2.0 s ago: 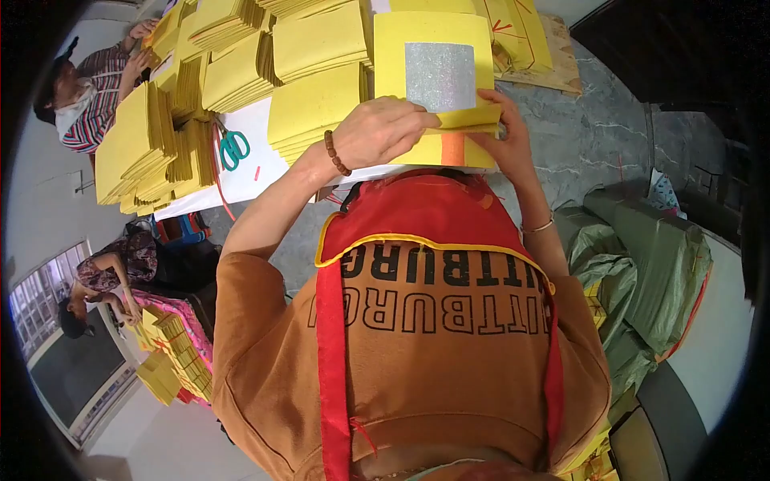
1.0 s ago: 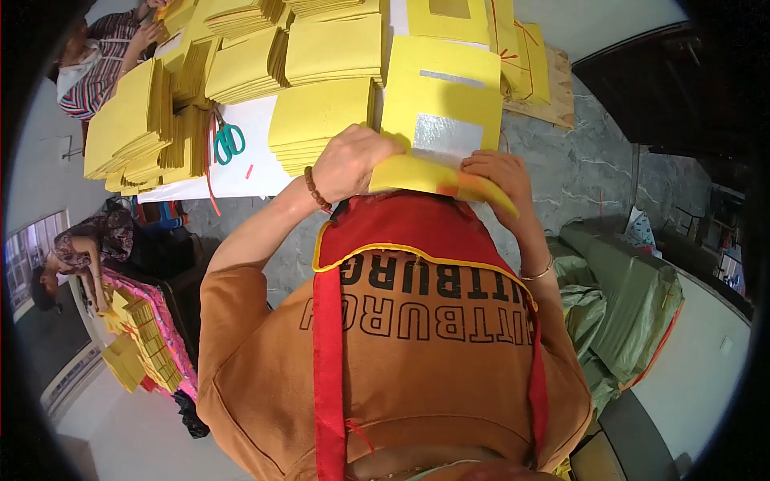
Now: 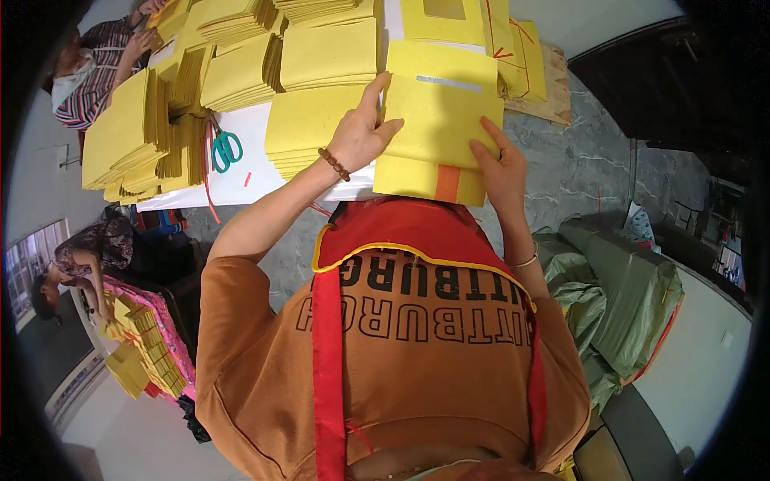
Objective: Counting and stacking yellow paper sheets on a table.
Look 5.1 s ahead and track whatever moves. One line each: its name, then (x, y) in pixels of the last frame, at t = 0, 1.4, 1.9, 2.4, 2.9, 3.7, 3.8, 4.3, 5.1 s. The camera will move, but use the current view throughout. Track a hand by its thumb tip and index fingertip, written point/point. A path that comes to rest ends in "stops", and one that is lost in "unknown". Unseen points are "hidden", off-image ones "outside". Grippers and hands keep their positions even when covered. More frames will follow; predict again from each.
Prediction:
yellow paper packet with silver foil: (442, 124) (436, 128) (363, 84) (328, 117) (324, 118) (314, 116) stops
left hand: (398, 127)/(383, 80) (440, 168)/(459, 139) (362, 116)/(380, 80) (334, 150)/(336, 118) (311, 108)/(324, 99) (427, 187)/(431, 172) (429, 177)/(428, 168) (424, 166)/(420, 164) (418, 162)/(420, 164)
right hand: (473, 145)/(481, 122) (447, 198)/(456, 156) (542, 156)/(540, 129) (509, 154)/(504, 135) (493, 160)/(492, 144) (481, 161)/(479, 150) (488, 157)/(479, 149) (469, 178)/(475, 159) (475, 184)/(479, 152)

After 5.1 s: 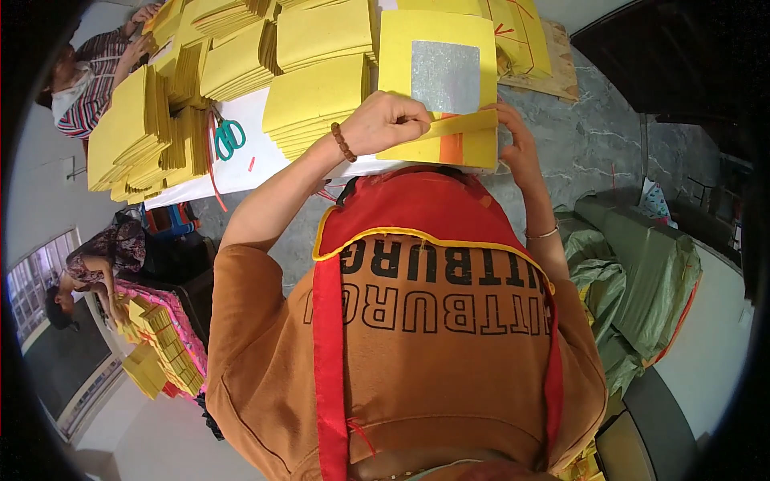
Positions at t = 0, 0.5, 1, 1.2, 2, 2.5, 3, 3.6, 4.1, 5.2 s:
yellow paper packet with silver foil: (439, 76) (441, 72) (460, 99) (451, 79) (439, 77) (440, 78) (436, 82) (435, 49) (238, 152) (235, 155)
left hand: (421, 126)/(424, 129) (389, 106)/(414, 88) (401, 104)/(399, 98) (404, 87)/(396, 88) (403, 80)/(382, 56) (456, 138)/(471, 89) (450, 139)/(455, 93) (462, 99)/(464, 67) (250, 156)/(242, 133) (304, 97)/(312, 111)
right hand: (484, 149)/(485, 116) (482, 129)/(485, 118) (482, 125)/(483, 108) (487, 100)/(494, 79) (478, 96)/(484, 76) (478, 98)/(483, 78) (456, 134)/(467, 96) (545, 81)/(528, 56) (330, 154)/(319, 114) (333, 139)/(330, 120)

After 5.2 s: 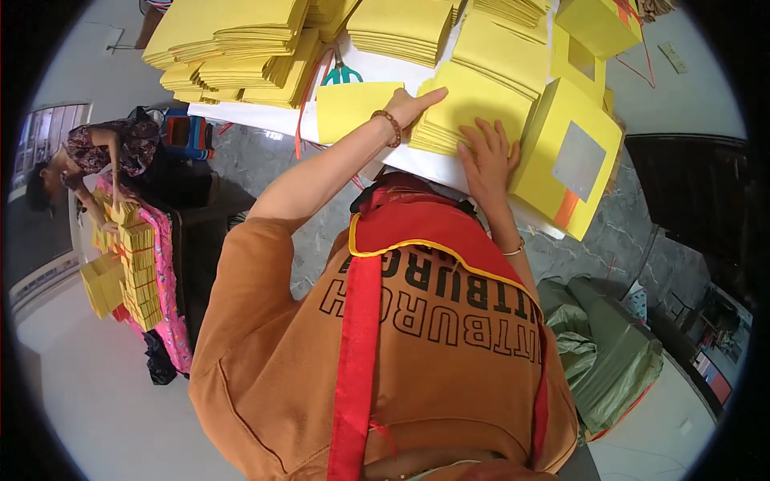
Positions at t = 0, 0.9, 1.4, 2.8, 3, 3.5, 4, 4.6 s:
yellow paper packet with silver foil: (475, 101) (458, 106) hidden hidden hidden hidden hidden hidden
stack of folded yellow papers: (470, 113) (454, 112) (448, 115) (464, 132) (464, 119) (480, 84) (510, 111) (537, 138)
left hand: (438, 93)/(430, 107) (420, 112)/(400, 73) (411, 127)/(412, 54) (432, 150)/(424, 82) (442, 144)/(425, 71) (454, 108)/(427, 42) (462, 79)/(471, 51) (526, 126)/(526, 72)
right hand: (459, 148)/(462, 130) (470, 150)/(513, 123) (444, 159)/(506, 124) (525, 130)/(522, 112) (524, 119)/(494, 94) (474, 113)/(502, 87) unknown

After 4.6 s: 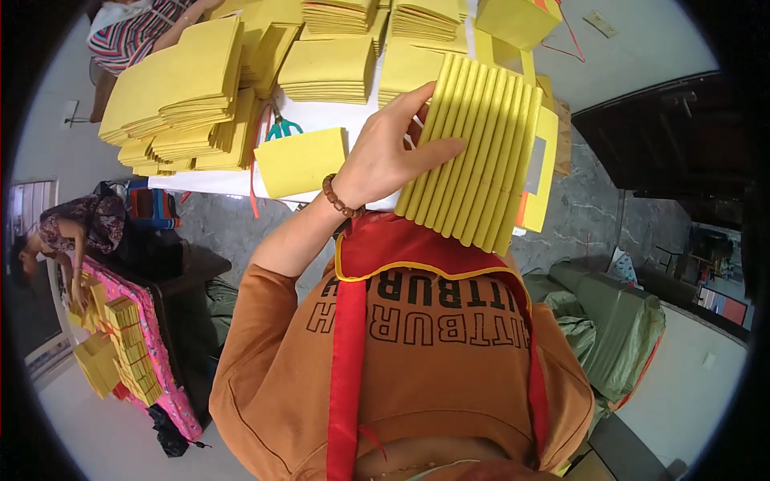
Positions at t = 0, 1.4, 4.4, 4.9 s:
stack of folded yellow papers: (472, 150) (576, 158) (549, 152) (548, 152)
left hand: (454, 144)/(446, 92) (568, 175)/(564, 143) (537, 151)/(535, 127) (547, 168)/(535, 130)

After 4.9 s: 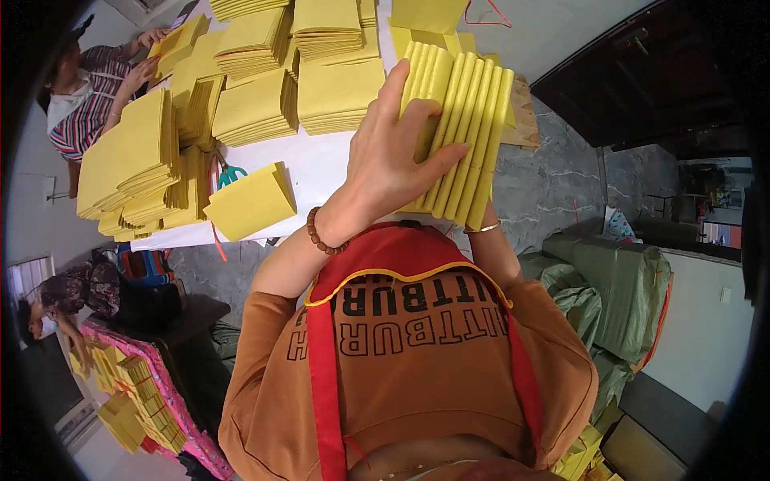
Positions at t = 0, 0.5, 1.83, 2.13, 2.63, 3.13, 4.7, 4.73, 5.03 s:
stack of folded yellow papers: (455, 132) (436, 106) (430, 92) (427, 95) (457, 95) hidden outside stops
folded yellow paper packet: hidden hidden (334, 150) (245, 212) (256, 193) (278, 170) (292, 176) stops
left hand: (458, 150)/(434, 114) (443, 142)/(424, 118) (257, 174)/(243, 150) (248, 232)/(247, 224) (261, 210)/(254, 220) (285, 183)/(270, 182) outside outside outside

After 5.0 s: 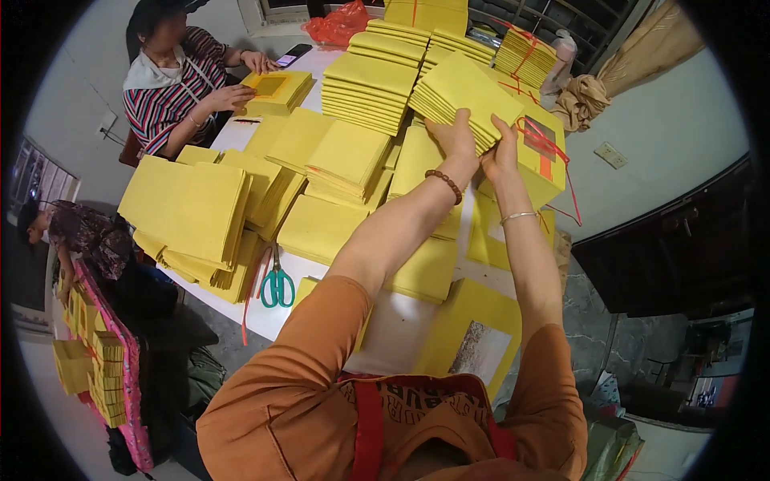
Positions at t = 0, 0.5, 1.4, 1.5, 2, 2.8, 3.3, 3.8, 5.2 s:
stack of folded yellow papers: (466, 101) (450, 106) (452, 114) (454, 113) (458, 116) hidden hidden hidden hidden
stack of yellow sheets with silver squares: (474, 343) (474, 343) (474, 343) (474, 343) (474, 343) (471, 334) (473, 326) (479, 336) (483, 351)
left hand: (466, 109)/(436, 113) (447, 125)/(444, 124) (440, 127)/(441, 103) (442, 128)/(443, 102) (446, 133)/(460, 101) (421, 325)/(427, 311) unknown
right hand: (497, 114)/(502, 113) (484, 112)/(486, 105) (508, 117)/(478, 112) (507, 118)/(482, 114) (527, 138)/(506, 132) (531, 344)/(518, 321) (515, 343)/(495, 329) (528, 350)/(522, 327) (500, 367)/(491, 370)

